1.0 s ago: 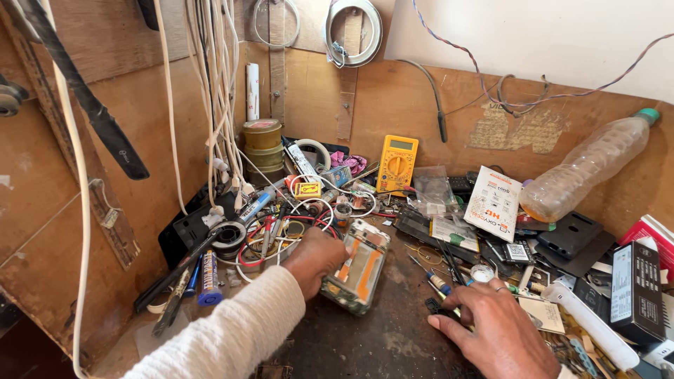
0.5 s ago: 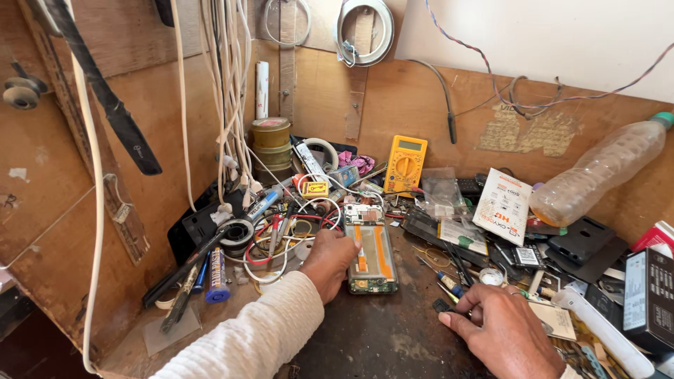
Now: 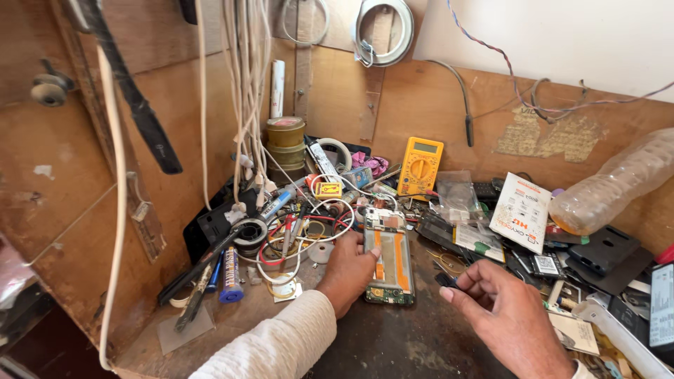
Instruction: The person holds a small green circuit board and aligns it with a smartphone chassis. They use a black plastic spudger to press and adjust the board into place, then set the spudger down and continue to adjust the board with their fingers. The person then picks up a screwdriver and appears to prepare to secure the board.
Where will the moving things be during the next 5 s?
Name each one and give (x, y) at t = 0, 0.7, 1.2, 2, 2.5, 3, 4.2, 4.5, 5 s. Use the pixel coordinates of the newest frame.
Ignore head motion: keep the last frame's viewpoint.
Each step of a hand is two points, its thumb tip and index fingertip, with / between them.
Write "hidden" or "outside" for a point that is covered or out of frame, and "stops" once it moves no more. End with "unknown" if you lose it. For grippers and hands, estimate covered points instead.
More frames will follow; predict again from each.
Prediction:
open smartphone chassis with orange flex cables: (388, 258) (393, 279) (395, 287) (367, 269) (377, 269) (377, 269) (385, 268) stops
small black plastic phone cover piece: (448, 282) hidden hidden (454, 278) (442, 278) (433, 274) (403, 256) (402, 258) (403, 262)
left hand: (378, 249)/(372, 243) (378, 263)/(383, 245) (366, 234)/(363, 245) (345, 275)/(323, 250) (372, 276)/(363, 249) (421, 256)/(418, 253) (400, 286)/(376, 243) stops
right hand: (443, 291)/(464, 296) (445, 289)/(442, 299) (421, 283)/(422, 299) (458, 272)/(447, 260) (453, 273)/(435, 260) (452, 266)/(431, 261) (405, 259)/(416, 253) (404, 263)/(414, 256) (424, 263)/(414, 246)

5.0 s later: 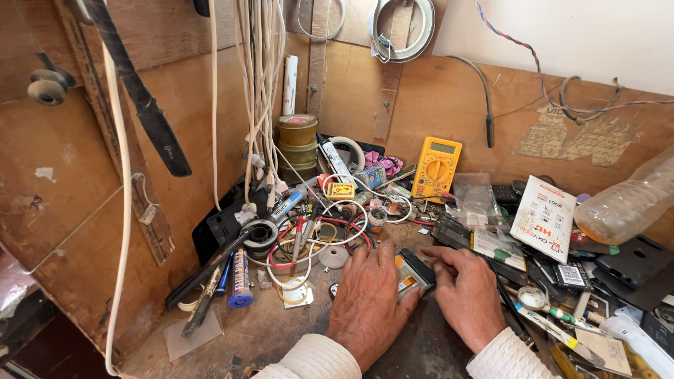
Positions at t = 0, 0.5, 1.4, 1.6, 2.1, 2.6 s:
right hand: (440, 269)/(429, 251) (444, 295)/(411, 256) (453, 298)/(420, 263) (455, 303)/(415, 257) (456, 294)/(416, 255) (445, 296)/(411, 256)

